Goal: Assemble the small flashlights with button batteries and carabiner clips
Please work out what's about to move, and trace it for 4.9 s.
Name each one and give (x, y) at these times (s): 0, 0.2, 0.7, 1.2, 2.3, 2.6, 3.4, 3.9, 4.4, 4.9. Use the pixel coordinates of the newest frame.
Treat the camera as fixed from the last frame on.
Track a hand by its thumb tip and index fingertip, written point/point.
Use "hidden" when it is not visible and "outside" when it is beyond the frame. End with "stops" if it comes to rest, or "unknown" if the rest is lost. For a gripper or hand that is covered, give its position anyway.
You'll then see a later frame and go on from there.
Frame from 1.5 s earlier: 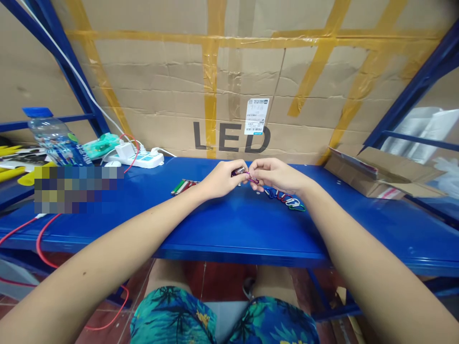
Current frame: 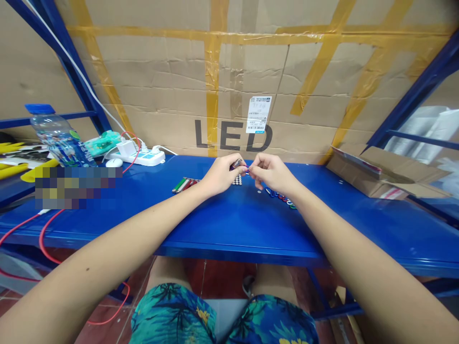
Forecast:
left hand: (246, 168)/(245, 170) (245, 165)/(240, 161) (249, 169)/(250, 165) (247, 167)/(248, 167) (250, 163)/(244, 165) (231, 136)/(246, 147) (225, 134)/(246, 151) stops
right hand: (247, 170)/(255, 169) (253, 168)/(258, 169) (258, 165)/(259, 169) (256, 166)/(254, 172) (248, 168)/(246, 173) (248, 170)/(250, 171) (247, 171)/(247, 173) stops

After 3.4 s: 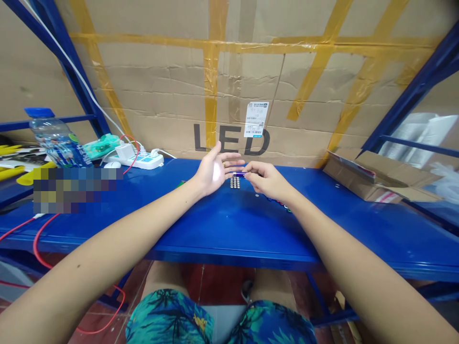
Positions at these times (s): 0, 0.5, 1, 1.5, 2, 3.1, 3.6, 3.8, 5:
blue-purple mini flashlight with clip: (240, 175) (240, 173) (240, 173) (241, 175) (242, 175) (244, 175) (243, 173) (241, 173) (240, 163)
left hand: (224, 138)/(244, 156) (225, 139)/(243, 157) (224, 140)/(243, 157) (225, 141)/(242, 157) (225, 143)/(243, 158) (225, 142)/(243, 159) (236, 152)/(240, 162) (240, 165)/(241, 167) (231, 164)/(232, 165)
right hand: (244, 175)/(245, 177) (246, 173)/(245, 175) (246, 174)/(246, 176) (246, 175)/(245, 177) (246, 176)/(245, 178) (247, 175)/(249, 178) (246, 172)/(249, 175) (245, 174)/(247, 176) (250, 163)/(248, 166)

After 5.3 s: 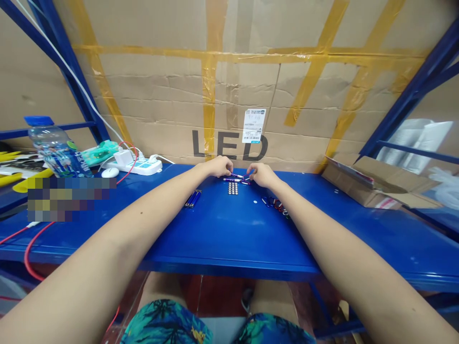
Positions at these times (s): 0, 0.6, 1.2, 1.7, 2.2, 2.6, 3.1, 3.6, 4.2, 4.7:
blue mini flashlight body: (196, 198) (196, 198) (196, 198) (196, 198) (196, 198) (196, 198) (196, 198) (194, 199) (197, 201) (209, 191)
left hand: (228, 175)/(232, 175) (233, 179)/(238, 176) (233, 180)/(236, 178) (232, 179)/(238, 178) (234, 178)/(237, 177) (232, 174)/(235, 174) (202, 183)/(206, 184) (200, 189)/(205, 189) (201, 189)/(208, 189) (207, 190)/(216, 191)
right hand: (252, 177)/(246, 175) (250, 178)/(241, 178) (250, 179)/(239, 179) (251, 179)/(239, 179) (251, 178)/(240, 176) (251, 178)/(241, 176) (220, 194)/(209, 192) (199, 211)/(193, 198) (198, 208)/(196, 201) (201, 206)/(202, 202)

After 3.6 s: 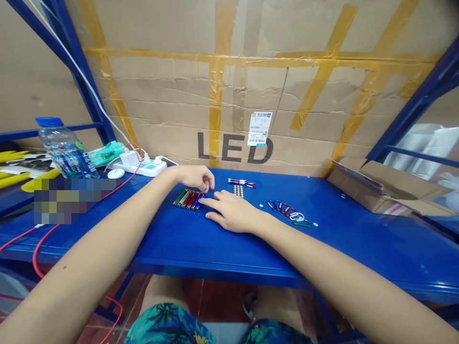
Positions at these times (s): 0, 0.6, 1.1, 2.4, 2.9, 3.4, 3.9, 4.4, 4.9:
blue mini flashlight body: (199, 202) (203, 204) (215, 194) (251, 188) (257, 187) (256, 188) (256, 188) (257, 186) (259, 185)
small flashlight end cap: hidden hidden (219, 190) (222, 203) hidden hidden hidden hidden hidden
left hand: (206, 192)/(211, 192) (207, 192)/(214, 192) (213, 193)/(222, 193) (232, 188)/(238, 192) (237, 199)/(243, 202) (239, 195)/(243, 199) (241, 200)/(245, 203) (242, 207)/(246, 214) (244, 212)/(246, 216)
right hand: (206, 214)/(200, 201) (205, 212)/(203, 204) (208, 210)/(208, 205) (252, 196)/(253, 191) (257, 192)/(257, 189) (257, 194)/(257, 190) (257, 195)/(257, 191) (256, 192)/(257, 188) (260, 191)/(257, 188)

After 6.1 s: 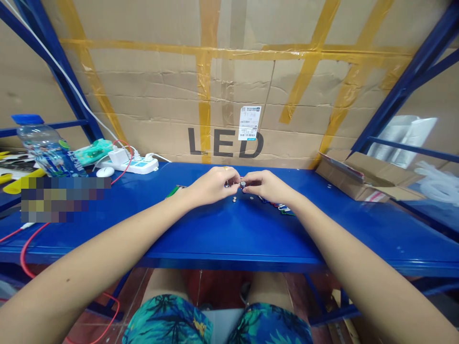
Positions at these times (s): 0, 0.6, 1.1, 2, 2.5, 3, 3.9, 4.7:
blue mini flashlight body: (244, 184) (245, 182) (247, 179) (245, 184) (245, 183) (246, 182) (243, 184) (219, 161)
silver button battery: (235, 197) (235, 197) (235, 196) (240, 183) hidden hidden hidden hidden
left hand: (236, 185)/(237, 186) (244, 186)/(244, 189) (233, 190)/(235, 193) (237, 185)/(238, 188) (241, 185)/(245, 188) (234, 199)/(237, 203) (241, 184)/(242, 187) (220, 157)/(222, 155)
right hand: (244, 190)/(239, 189) (243, 188)/(241, 190) (245, 187)/(242, 184) (245, 191)/(242, 189) (244, 190)/(242, 188) (245, 189)/(244, 186) (242, 191)/(243, 189) (211, 196)/(213, 198)

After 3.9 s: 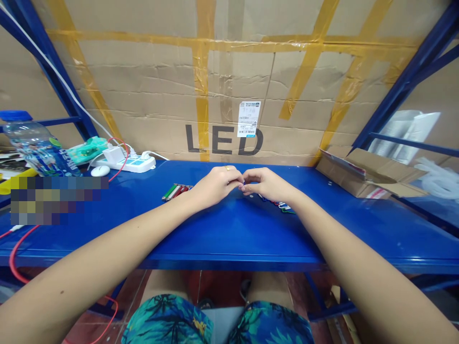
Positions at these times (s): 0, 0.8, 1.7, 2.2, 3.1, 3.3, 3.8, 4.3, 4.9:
blue mini flashlight body: (242, 182) (217, 158) (214, 160) (230, 171) (228, 176) stops
small flashlight end cap: hidden hidden (214, 186) (237, 171) (235, 177) stops
left hand: (240, 182)/(241, 185) (218, 154)/(221, 152) (221, 160)/(220, 160) (236, 175)/(234, 176) (233, 179)/(233, 184) (234, 181)/(234, 183) (233, 179)/(234, 181) stops
right hand: (241, 189)/(242, 188) (209, 195)/(212, 196) (218, 190)/(216, 193) (235, 170)/(236, 171) (238, 179)/(240, 184) (236, 180)/(241, 184) stops

